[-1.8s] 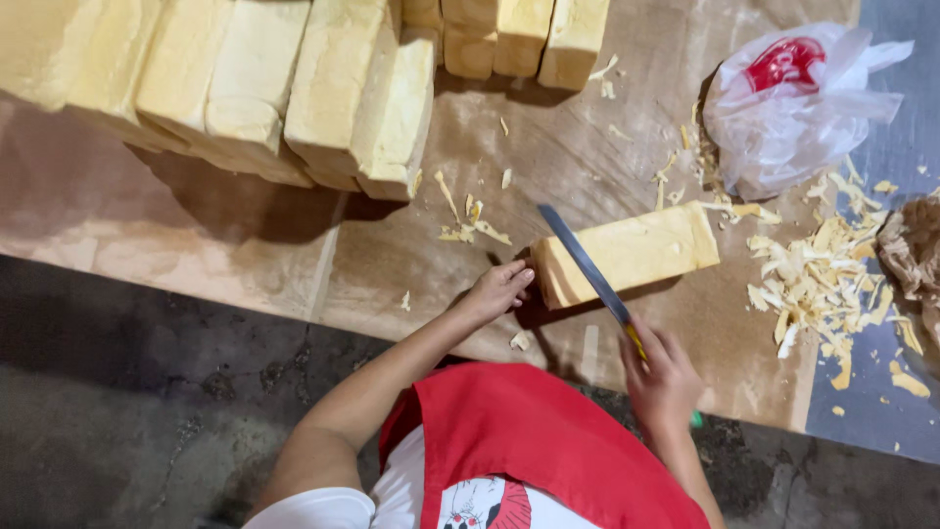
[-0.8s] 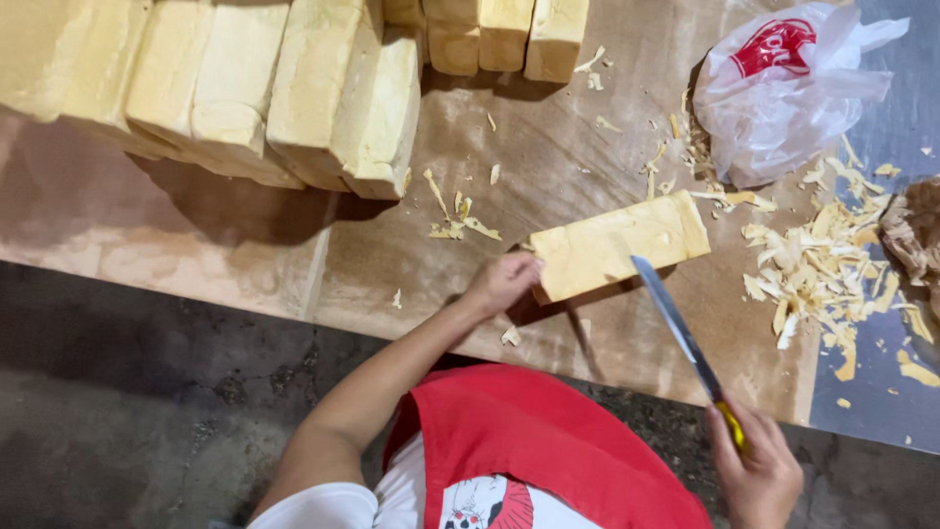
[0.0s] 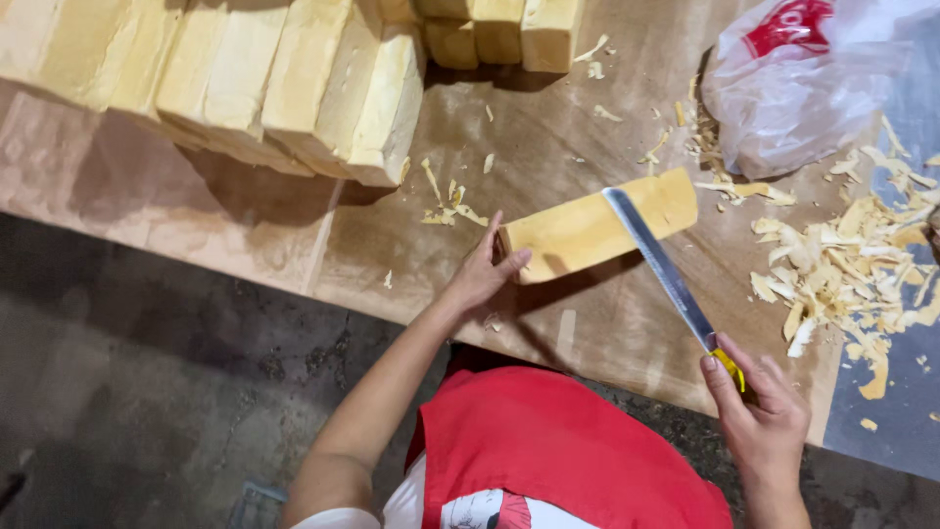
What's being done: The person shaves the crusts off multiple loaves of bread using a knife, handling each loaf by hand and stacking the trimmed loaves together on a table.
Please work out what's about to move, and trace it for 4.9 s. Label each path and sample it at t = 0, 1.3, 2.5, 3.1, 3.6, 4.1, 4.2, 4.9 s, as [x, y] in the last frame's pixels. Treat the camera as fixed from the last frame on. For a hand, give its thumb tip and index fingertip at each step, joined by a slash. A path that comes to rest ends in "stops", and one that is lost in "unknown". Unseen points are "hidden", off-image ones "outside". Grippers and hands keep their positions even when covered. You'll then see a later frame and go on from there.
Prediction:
long knife with yellow and green handle: [687, 309] [606, 359] [565, 299] [747, 281] [628, 262] [552, 251] [541, 249] [650, 288]
pale rectangular bread loaf: [598, 226] [564, 208] [563, 206] [584, 259] [546, 146] [173, 138] [173, 148] [474, 252]
left hand: [528, 264]/[490, 211] [503, 264]/[512, 256] [459, 293]/[455, 287] [566, 303]/[553, 198] [507, 224]/[459, 70] [194, 205]/[79, 66] [183, 210]/[96, 72] [419, 301]/[409, 214]
right hand: [708, 363]/[722, 338] [626, 402]/[635, 377] [586, 347]/[599, 325] [659, 320]/[681, 289] [578, 399]/[570, 374] [505, 300]/[504, 288] [552, 280]/[558, 269] [656, 351]/[668, 324]

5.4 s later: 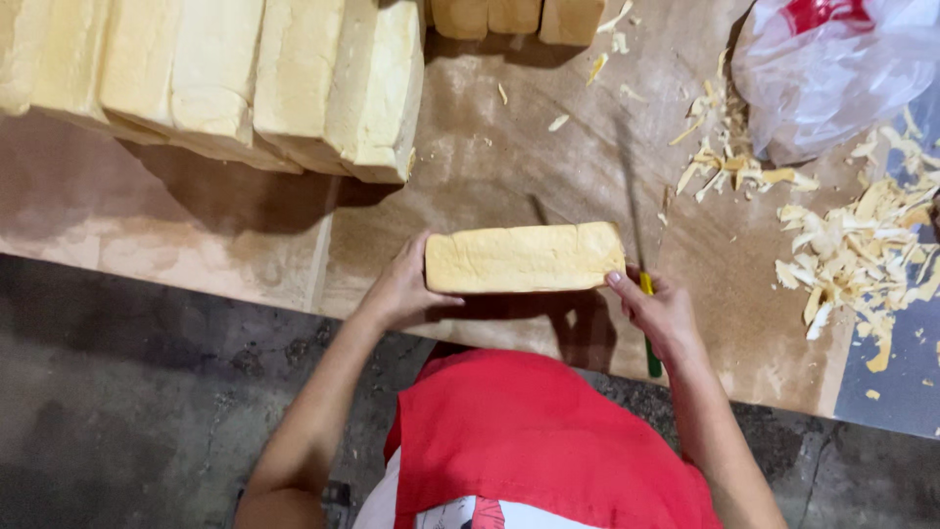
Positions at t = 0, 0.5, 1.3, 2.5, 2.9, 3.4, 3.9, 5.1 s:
long knife with yellow and green handle: [639, 250] [583, 152] [579, 332] [722, 351] [804, 349] [770, 310] [744, 281] [737, 379]
pale rectangular bread loaf: [524, 259] [601, 287] [620, 283] [613, 286] [623, 287] [622, 287] [612, 286] [649, 290]
left hand: [460, 303]/[439, 227] [602, 358]/[632, 330] [516, 319]/[526, 314] [519, 232]/[524, 229] [535, 293]/[530, 289] [509, 251]/[513, 249] [499, 257]/[501, 246] [655, 283]/[657, 273]
right hand: [610, 275]/[616, 271] [584, 192]/[587, 163] [590, 366]/[602, 338] [725, 404]/[750, 395] [792, 409]/[815, 394] [760, 356]/[772, 342] [694, 322]/[702, 295] [760, 425]/[777, 405]

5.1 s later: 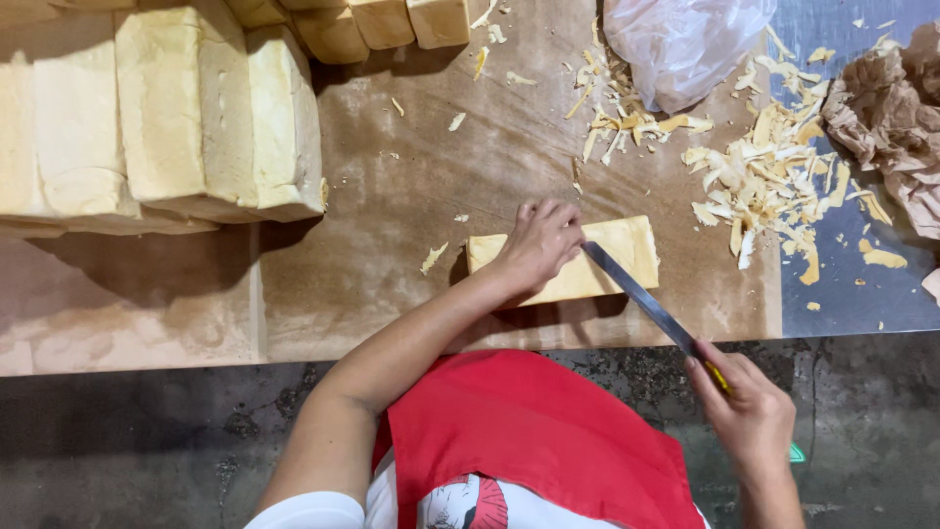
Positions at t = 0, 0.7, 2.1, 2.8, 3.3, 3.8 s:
long knife with yellow and green handle: [668, 326] [685, 264] hidden [640, 331] [698, 404] [648, 309]
pale rectangular bread loaf: [566, 262] [573, 237] [570, 228] [570, 228] [558, 223] [512, 212]
left hand: [578, 253]/[577, 243] [489, 233]/[477, 246] [422, 230]/[421, 234] [522, 268]/[539, 258] [636, 254]/[644, 183] [513, 265]/[472, 156]
right hand: [697, 365]/[707, 342] [672, 249]/[668, 248] [704, 384]/[711, 367] [660, 356]/[663, 333] [676, 377]/[673, 361] [661, 344]/[663, 324]

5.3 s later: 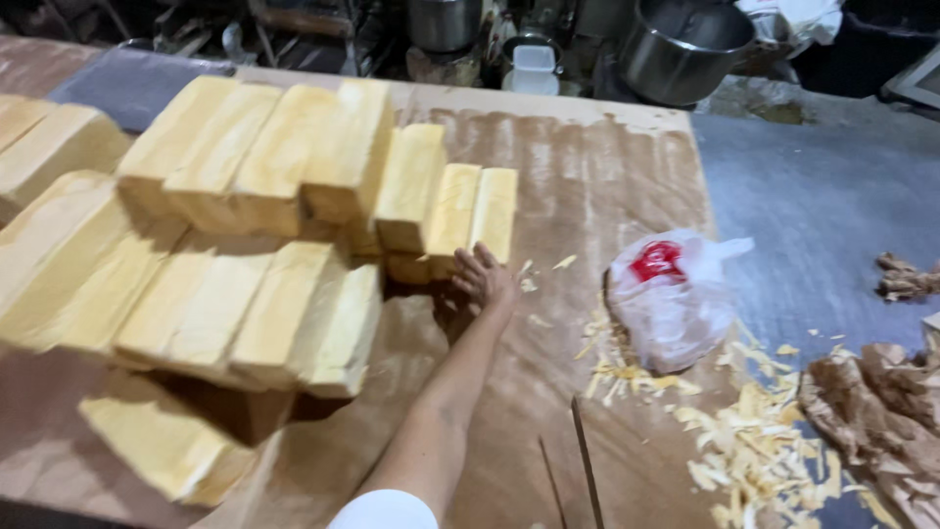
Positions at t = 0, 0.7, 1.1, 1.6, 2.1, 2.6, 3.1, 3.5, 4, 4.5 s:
long knife with yellow and green handle: [590, 478] [700, 415] [640, 522] [625, 528] outside [646, 497] [677, 501] [629, 507] [627, 526] outside
pale rectangular bread loaf: [492, 217] [610, 467] [617, 505] [618, 499] [622, 507] [596, 480] [603, 491] [605, 498] [608, 488] [602, 471]
left hand: [527, 268]/[479, 237] [600, 505]/[584, 405] outside/[579, 442] outside/[582, 444] outside/[583, 447] [572, 427]/[574, 378] outside/[584, 437] outside/[585, 458] [585, 525]/[589, 440] [579, 510]/[577, 419]
right hand: [635, 468]/[639, 456] [659, 461]/[652, 430] outside outside outside outside outside/[703, 528] outside outside outside

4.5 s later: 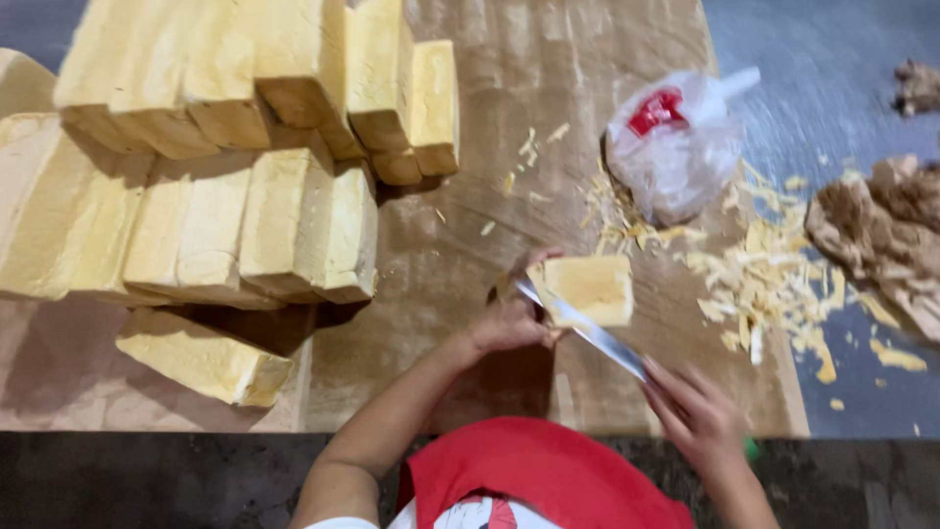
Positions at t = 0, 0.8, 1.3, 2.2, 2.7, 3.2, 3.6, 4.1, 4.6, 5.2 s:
long knife with yellow and green handle: [611, 347] [648, 364] [637, 354] [671, 330] [597, 343] [547, 333] [556, 358] [515, 369] [558, 382] [686, 373]
pale rectangular bread loaf: [583, 291] [569, 280] [572, 281] [563, 268] [598, 327] [586, 321] stops
left hand: [567, 332]/[558, 253] [561, 329]/[529, 269] [563, 332]/[533, 271] [564, 308]/[536, 239] [516, 361]/[522, 353] [534, 378]/[537, 356] [535, 370]/[539, 349] [521, 386]/[531, 355] [463, 327]/[462, 334] [497, 358]/[497, 348]
right hand: [650, 393]/[655, 363] [684, 407]/[695, 378] [672, 407]/[678, 376] [694, 391]/[701, 368] [619, 390]/[626, 363] [573, 377]/[574, 351] [574, 388]/[575, 371] [546, 403]/[543, 388] [586, 426]/[588, 403] [698, 430]/[708, 404]

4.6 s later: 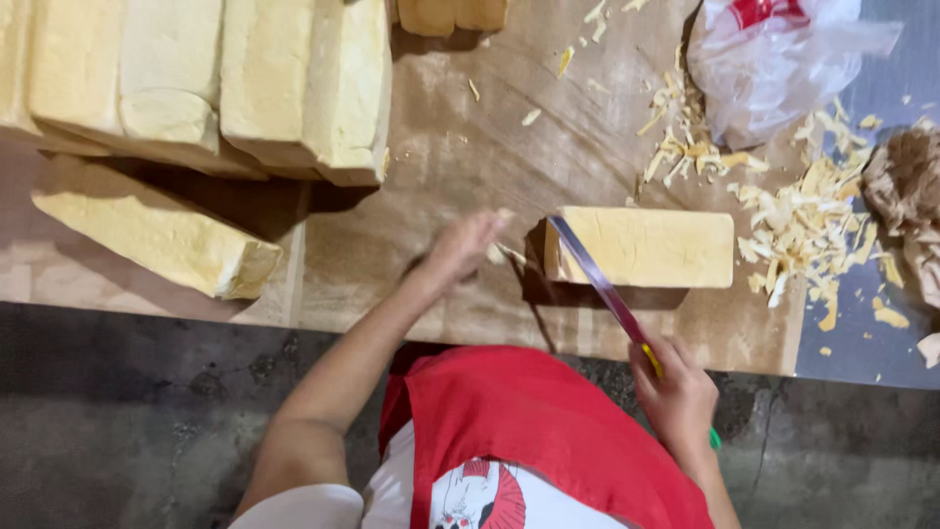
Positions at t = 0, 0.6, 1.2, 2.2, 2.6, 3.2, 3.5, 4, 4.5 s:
long knife with yellow and green handle: [617, 309] [748, 312] [775, 330] [757, 342] [836, 306] [733, 311] [755, 312] [713, 369] [719, 317]
pale rectangular bread loaf: [640, 247] [640, 247] [639, 253] [653, 251] [681, 239] [678, 255] [696, 256] [693, 236] [682, 224]
left hand: [504, 225]/[497, 231] [543, 269]/[545, 257] [692, 228]/[704, 214] [670, 136]/[681, 64] [645, 289]/[694, 177] [660, 315]/[675, 201] [676, 314]/[703, 217] [681, 293]/[687, 170] [660, 281]/[656, 159]
right hand: [641, 358]/[649, 336] [745, 369]/[764, 346] [785, 371]/[804, 355] [776, 383]/[792, 370] [822, 367]/[837, 350] [747, 375]/[773, 358] [771, 376]/[802, 361] [734, 411]/[758, 396] [732, 375]/[753, 357]

